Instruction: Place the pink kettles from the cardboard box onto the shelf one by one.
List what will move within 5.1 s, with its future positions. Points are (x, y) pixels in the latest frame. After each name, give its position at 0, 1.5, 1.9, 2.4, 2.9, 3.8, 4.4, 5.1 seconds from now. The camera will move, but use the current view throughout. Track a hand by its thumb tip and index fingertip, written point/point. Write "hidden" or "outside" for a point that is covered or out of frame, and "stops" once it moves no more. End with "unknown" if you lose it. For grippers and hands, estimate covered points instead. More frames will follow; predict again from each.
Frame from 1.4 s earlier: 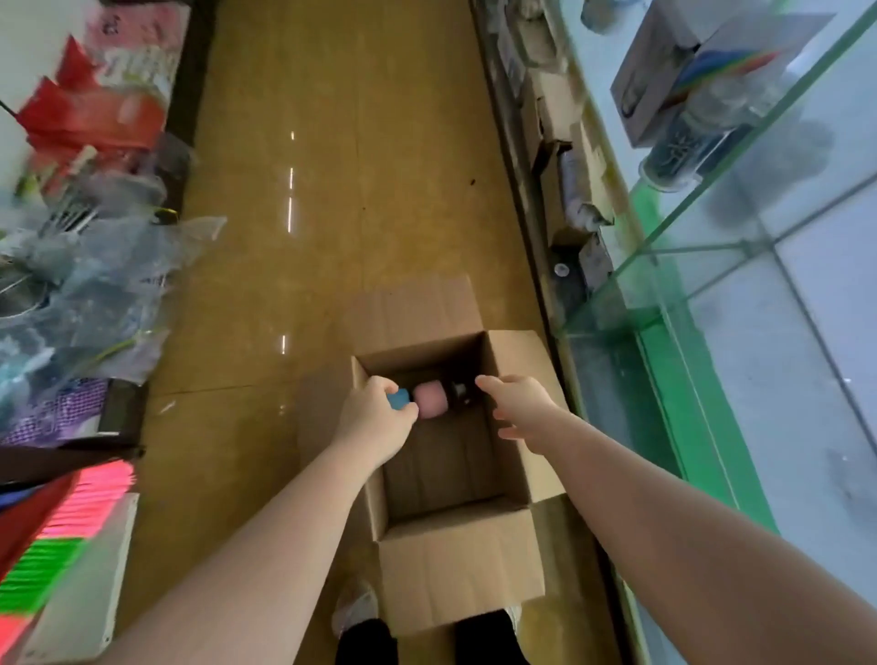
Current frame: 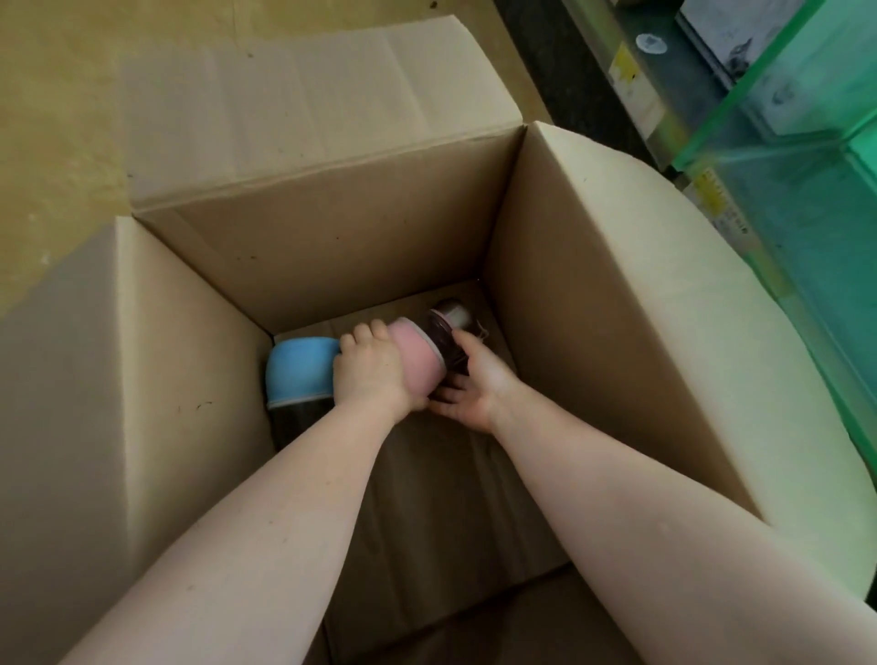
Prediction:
pink glass kettle with steel lid: (425, 350) (195, 150) hidden hidden hidden hidden hidden hidden
left hand: (427, 396)/(375, 319) (327, 379)/(98, 167) outside unknown
right hand: (446, 330)/(442, 346) outside unknown

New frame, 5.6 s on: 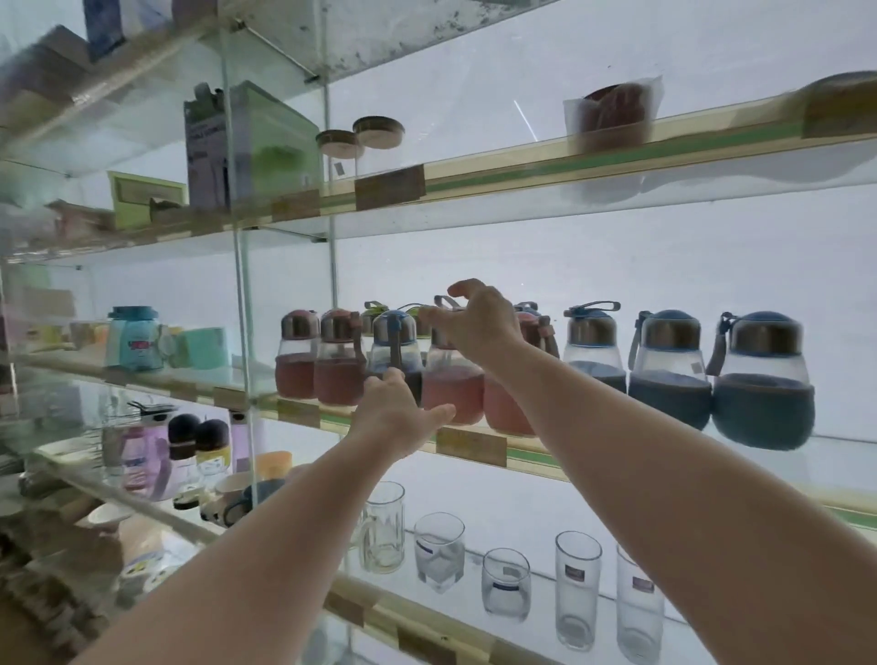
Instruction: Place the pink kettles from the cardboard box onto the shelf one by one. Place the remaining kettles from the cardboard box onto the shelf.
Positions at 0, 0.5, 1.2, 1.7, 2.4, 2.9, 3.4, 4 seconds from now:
left hand: (455, 399)/(398, 366) (155, 646)/(108, 620) outside outside outside outside outside outside
right hand: (420, 301)/(446, 287) (157, 511)/(182, 537) outside outside outside outside outside outside

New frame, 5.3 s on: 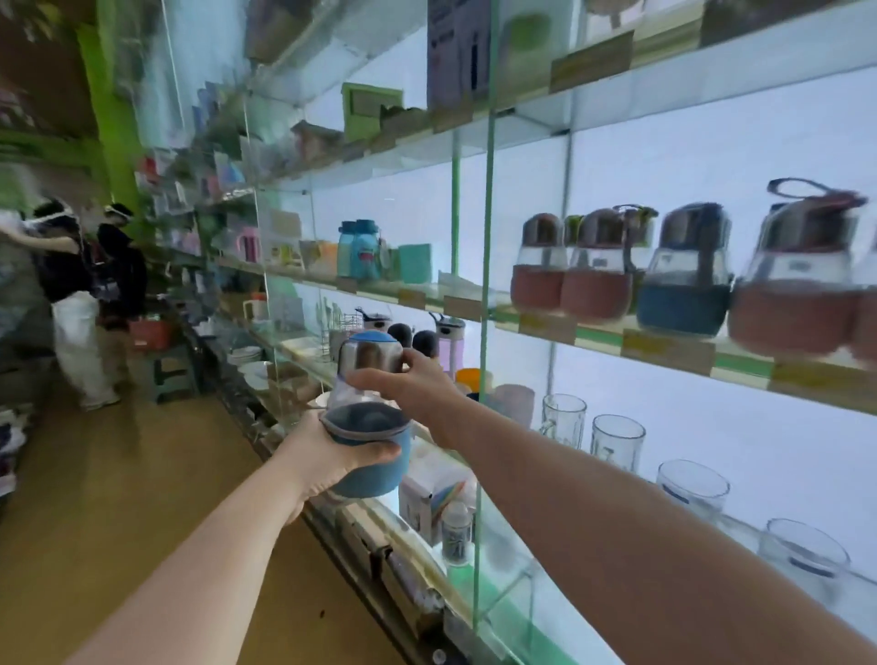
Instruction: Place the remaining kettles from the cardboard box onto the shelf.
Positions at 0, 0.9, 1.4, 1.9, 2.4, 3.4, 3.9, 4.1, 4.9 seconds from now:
blue glass kettle with steel lid: (369, 415) outside outside outside outside outside stops
left hand: (399, 448)/(386, 417) outside outside outside outside outside outside outside outside
right hand: (345, 378)/(368, 371) (870, 186)/(874, 204) outside outside outside outside outside outside outside

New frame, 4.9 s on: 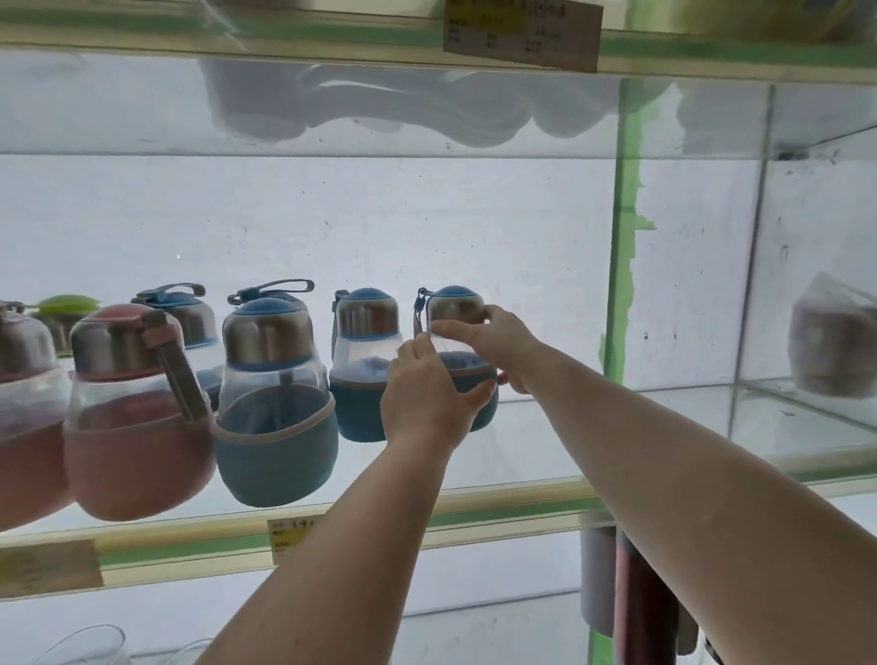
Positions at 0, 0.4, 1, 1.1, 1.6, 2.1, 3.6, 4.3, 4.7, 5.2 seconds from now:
blue glass kettle with steel lid: (456, 359) (465, 358) (390, 396) (383, 395) (377, 395) stops
left hand: (490, 367)/(423, 317) (504, 372)/(422, 311) (426, 403)/(348, 332) (416, 400)/(340, 330) (407, 407)/(336, 329) (169, 396)/(143, 321) (28, 410)/outside outside outside outside
right hand: (433, 321)/(452, 320) (434, 313)/(462, 306) (351, 342)/(395, 331) (342, 340)/(388, 329) (337, 345)/(391, 328) (228, 317)/(291, 232) (31, 376)/(107, 302) outside/(3, 449) outside outside

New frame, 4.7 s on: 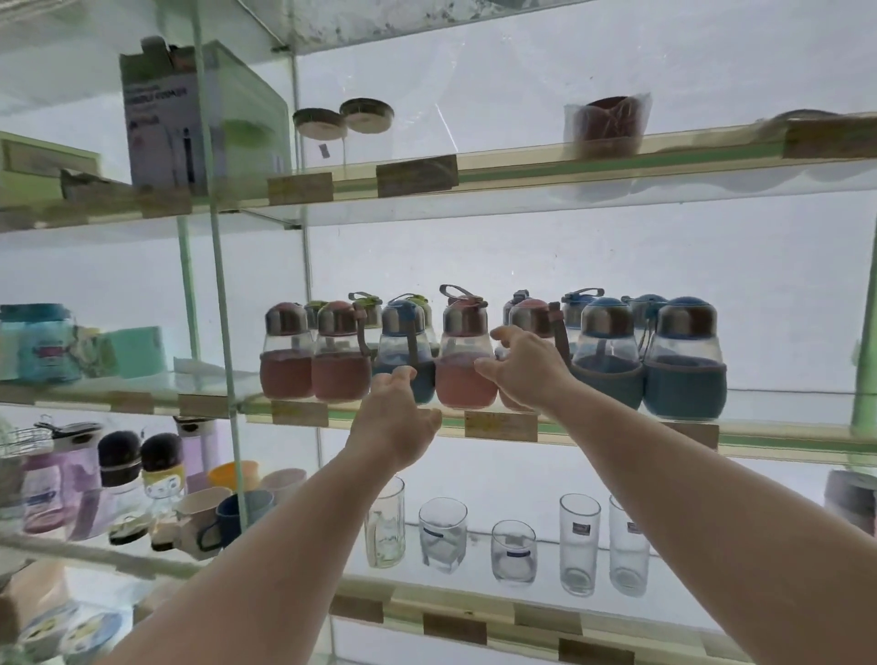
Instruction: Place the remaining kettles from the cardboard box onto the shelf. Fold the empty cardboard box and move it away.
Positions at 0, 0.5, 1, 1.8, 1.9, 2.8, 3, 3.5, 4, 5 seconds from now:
left hand: (438, 405)/(412, 360) (467, 362)/(456, 324) (460, 346)/(436, 306) (475, 368)/(464, 324) (464, 357)/(453, 316) (224, 650)/(185, 626) outside outside outside outside
right hand: (474, 356)/(491, 328) (470, 298)/(482, 275) (474, 299)/(462, 283) (497, 343)/(475, 348) (482, 323)/(460, 320) (238, 622)/(219, 615) outside outside outside outside

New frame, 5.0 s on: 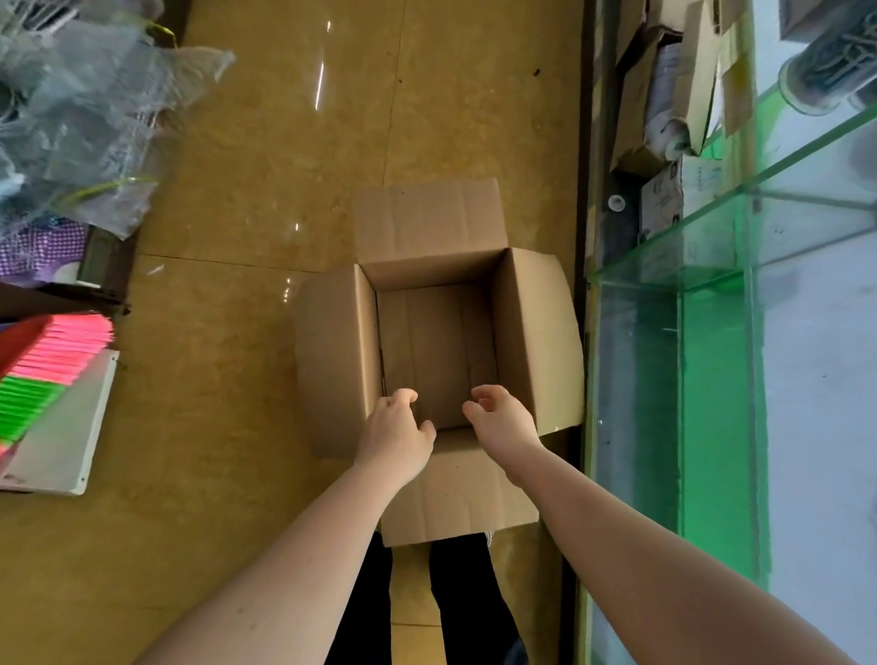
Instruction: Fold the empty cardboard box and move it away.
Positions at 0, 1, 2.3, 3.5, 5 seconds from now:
brown cardboard box: (436, 350) (436, 350) (436, 356) (434, 332) (435, 291)
left hand: (431, 412)/(415, 382) (435, 525)/(423, 498) (436, 455)/(430, 409) (408, 249)/(397, 227) (418, 185)/(410, 169)
right hand: (470, 399)/(473, 384) (471, 512)/(477, 497) (456, 440)/(465, 414) (428, 241)/(433, 222) (439, 194)/(436, 172)

